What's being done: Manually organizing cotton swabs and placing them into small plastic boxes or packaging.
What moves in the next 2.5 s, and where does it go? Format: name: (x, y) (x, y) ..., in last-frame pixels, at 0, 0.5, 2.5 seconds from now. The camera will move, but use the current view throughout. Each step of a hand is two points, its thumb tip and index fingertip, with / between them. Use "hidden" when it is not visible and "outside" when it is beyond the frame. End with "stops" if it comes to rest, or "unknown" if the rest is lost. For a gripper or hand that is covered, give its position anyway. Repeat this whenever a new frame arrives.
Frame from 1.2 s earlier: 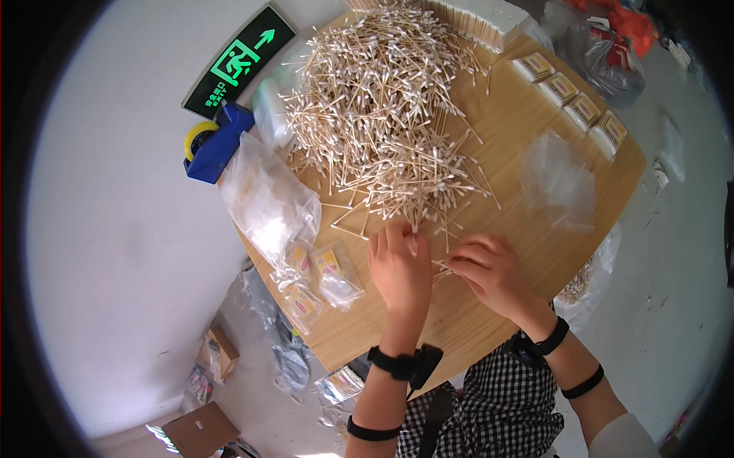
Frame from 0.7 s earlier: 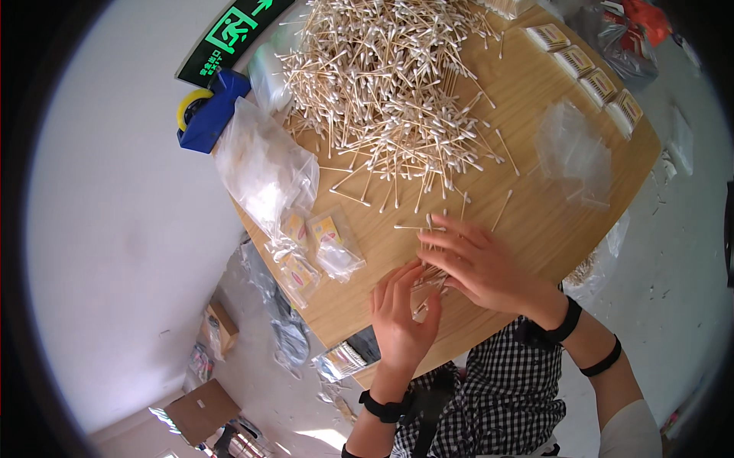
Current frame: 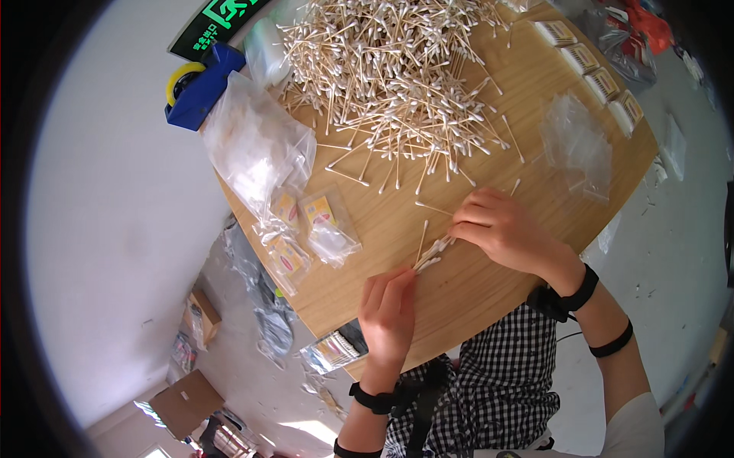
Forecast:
left hand: (409, 283)/(409, 275) (417, 299)/(421, 292) (365, 314)/(361, 309)
right hand: (467, 241)/(460, 234) (446, 235)/(439, 229) (487, 269)/(480, 246)

